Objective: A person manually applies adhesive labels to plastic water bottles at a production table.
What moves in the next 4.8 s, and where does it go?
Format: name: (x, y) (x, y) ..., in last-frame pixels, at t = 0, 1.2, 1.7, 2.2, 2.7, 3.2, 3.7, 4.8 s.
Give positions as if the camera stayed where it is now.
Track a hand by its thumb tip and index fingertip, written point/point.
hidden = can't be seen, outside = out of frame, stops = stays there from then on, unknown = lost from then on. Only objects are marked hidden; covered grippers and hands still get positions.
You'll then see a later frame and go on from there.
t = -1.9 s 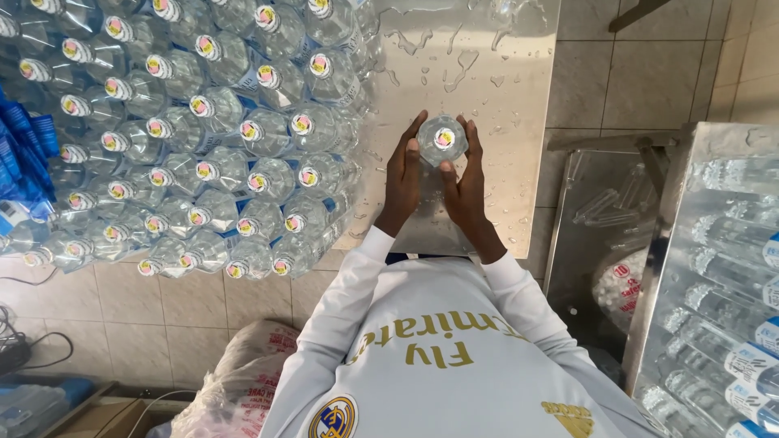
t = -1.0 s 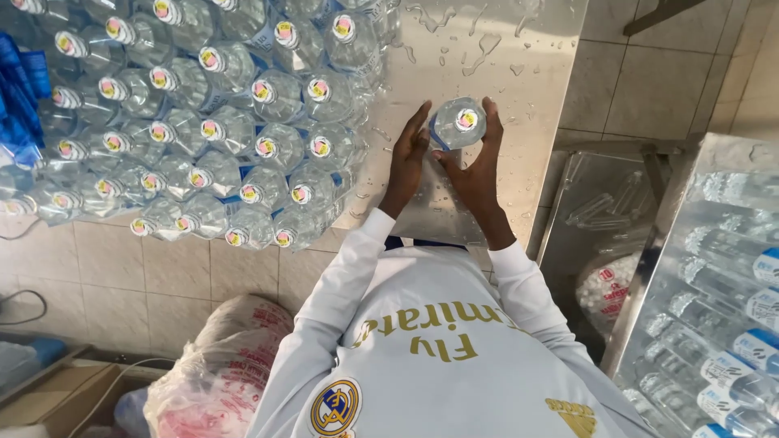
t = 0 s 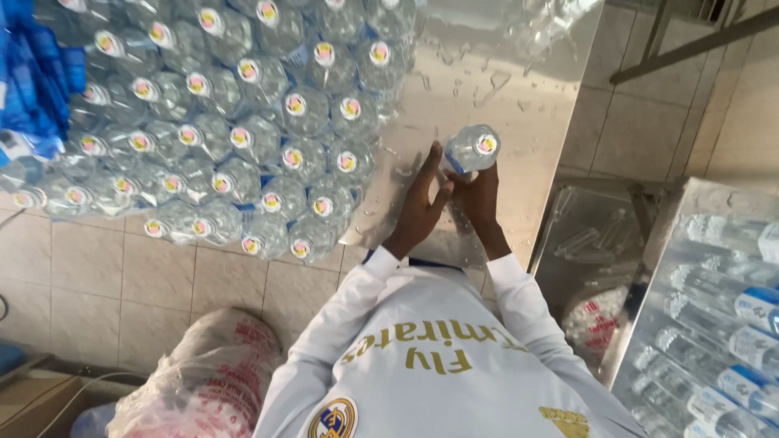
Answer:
clear plastic water bottle: hidden outside (497, 4) (472, 128) (485, 122) stops
blue and white sleeve label: hidden hidden hidden outside (360, 195) (432, 180) hidden (476, 178)
left hand: (448, 181)/(439, 143) (215, 269)/(226, 250) outside outside (352, 187)/(330, 118) (428, 186)/(421, 169) (413, 190)/(437, 192) (509, 188)/(490, 166)
right hand: (444, 170)/(475, 141) outside (462, 41)/outside (444, 154)/(491, 81) (324, 196)/(334, 124) (476, 147)/(467, 124) (397, 219)/(422, 228) (494, 177)/(502, 166)

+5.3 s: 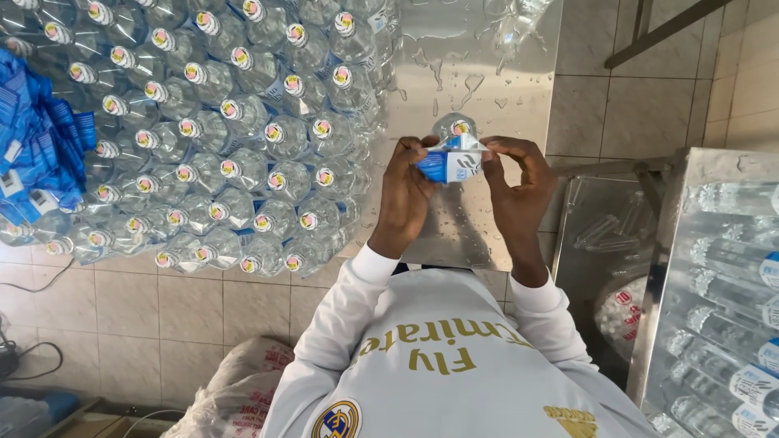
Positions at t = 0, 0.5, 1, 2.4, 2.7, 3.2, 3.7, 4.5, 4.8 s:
clear plastic water bottle: (455, 131) (455, 131) (455, 136) (453, 137) (452, 139) (453, 139) (452, 142) outside outside
blue and white sleeve label: (452, 164) (457, 129) (453, 131) (451, 149) (448, 151) (445, 153) (441, 156) outside outside
left hand: (426, 151)/(419, 151) (443, 128)/(432, 126) (444, 133)/(440, 111) (428, 137)/(431, 114) (426, 138)/(431, 116) (426, 142)/(429, 120) (423, 147)/(426, 123) (370, 240)/(389, 226) (324, 256)/(337, 241)
right hand: (484, 149)/(489, 145) (487, 129)/(484, 122) (482, 121)/(473, 108) (487, 134)/(466, 109) (487, 137)/(465, 111) (485, 143)/(468, 111) (479, 156)/(476, 113) outside outside

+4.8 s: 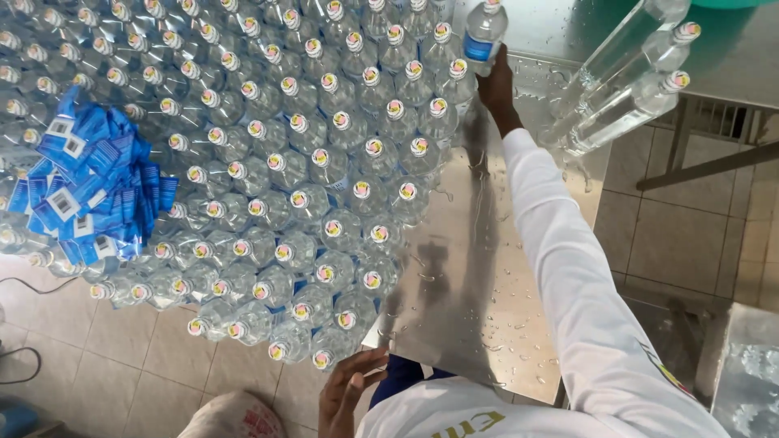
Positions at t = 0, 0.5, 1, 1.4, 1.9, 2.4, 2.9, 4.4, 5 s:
clear plastic water bottle: (483, 35) (457, 31) hidden hidden hidden hidden hidden hidden hidden
clear plastic water bottle: (627, 113) (625, 124) (562, 154) (493, 246) (496, 257) stops
blue and white sleeve label: hidden hidden hidden hidden (201, 271) (390, 344) (468, 329) (483, 300) (510, 260)
left hand: (359, 372)/(372, 352) (303, 384)/(316, 358) (113, 268)/(116, 250) (52, 216)/(54, 202) (182, 282)/(171, 275) (353, 356)/(402, 316) (446, 337)/(453, 308) (456, 288)/(468, 276) (496, 244)/(505, 238)
right hand: (471, 64)/(485, 45) (572, 102)/(643, 105) (575, 147)/(596, 153) (472, 253)/(521, 237) (453, 339)/(490, 308) (375, 364)/(383, 373) (527, 316)/(507, 338) (508, 304)/(516, 289) (521, 300)/(526, 291)

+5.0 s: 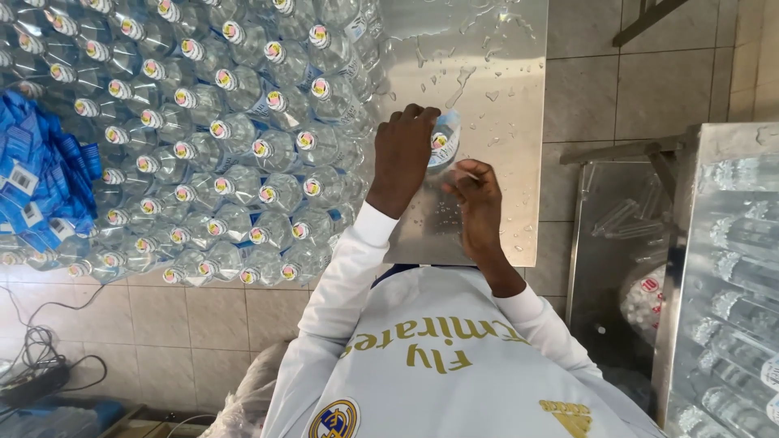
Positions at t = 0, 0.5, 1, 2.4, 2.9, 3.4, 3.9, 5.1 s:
clear plastic water bottle: (441, 144) (437, 146) (438, 147) (436, 144) outside outside hidden hidden
clear plastic water bottle: hidden hidden hidden hidden hidden outside (485, 10) (436, 146)
blue and white sleeve label: (446, 139) (437, 141) (436, 145) hidden outside hidden hidden hidden
left hand: (427, 125)/(436, 116) (420, 142)/(427, 106) (419, 152)/(418, 123) (400, 171)/(404, 147) (381, 201)/(400, 190) (321, 271)/(341, 255) (48, 255)/(50, 235) (267, 228)/(268, 215)
right hand: (460, 173)/(465, 163) (451, 138)/(457, 105) (454, 147)/(459, 120) (415, 168)/(445, 139) (388, 0)/outside outside outside (300, 205)/(306, 192)

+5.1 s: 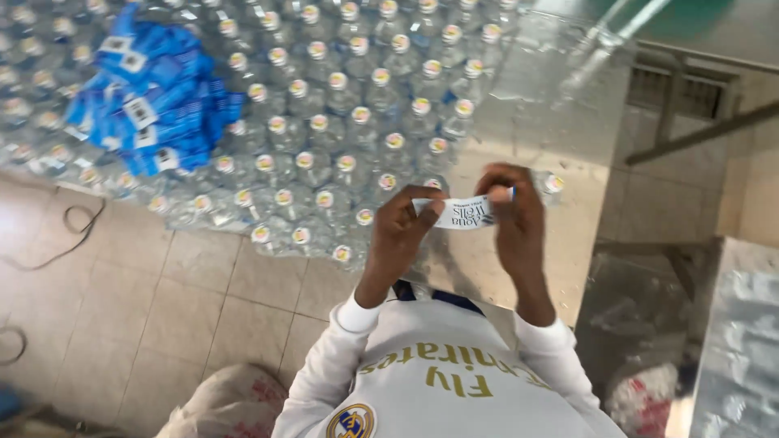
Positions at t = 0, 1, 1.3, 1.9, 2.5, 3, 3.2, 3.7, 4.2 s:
blue and white sleeve label: (463, 212) (519, 233) (529, 224) (548, 219) (561, 182) (553, 188) (562, 180) (554, 184) (550, 191)
left hand: (439, 205)/(441, 194) (519, 237)/(508, 224) (534, 230)/(519, 222) (528, 224)/(520, 216) (546, 163)/(553, 158) (544, 173)/(549, 160) (550, 174)/(552, 163) (541, 179)/(539, 166) (537, 180)/(533, 164)
right hand: (499, 188)/(481, 184) (552, 231)/(543, 238) (527, 236)/(544, 214) (552, 216)/(557, 217) (578, 192)/(562, 193) (596, 203)/(589, 196) (572, 178)/(587, 164) (580, 183)/(586, 164) (571, 184)/(573, 164)

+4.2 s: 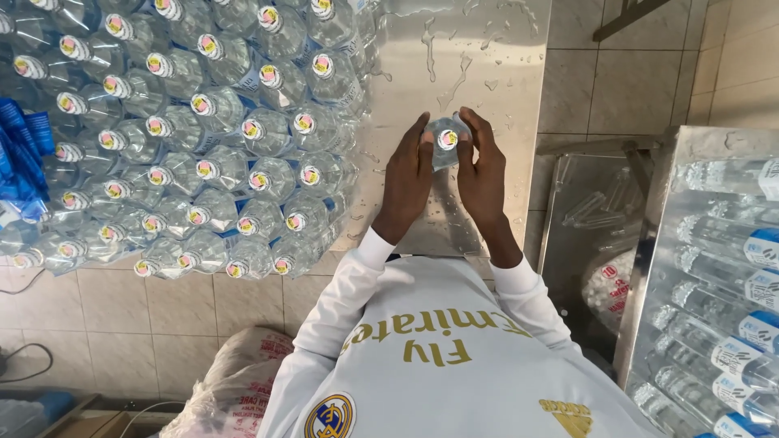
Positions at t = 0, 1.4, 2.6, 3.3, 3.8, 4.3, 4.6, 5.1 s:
clear plastic water bottle: (446, 142) (443, 144) (444, 142) (436, 145) (359, 141) stops
blue and white sleeve label: (446, 147) hidden (430, 158) (426, 150) hidden hidden hidden hidden
left hand: (427, 138)/(426, 114) (411, 145)/(427, 120) (414, 159)/(415, 127) (407, 203)/(404, 173) (381, 263)/(390, 241) (338, 307)/(349, 290) (191, 330)/(214, 303) outside
right hand: (467, 136)/(465, 110) (477, 152)/(456, 123) (429, 170)/(464, 129) (423, 172)/(441, 141) (396, 153)/(402, 99) unknown

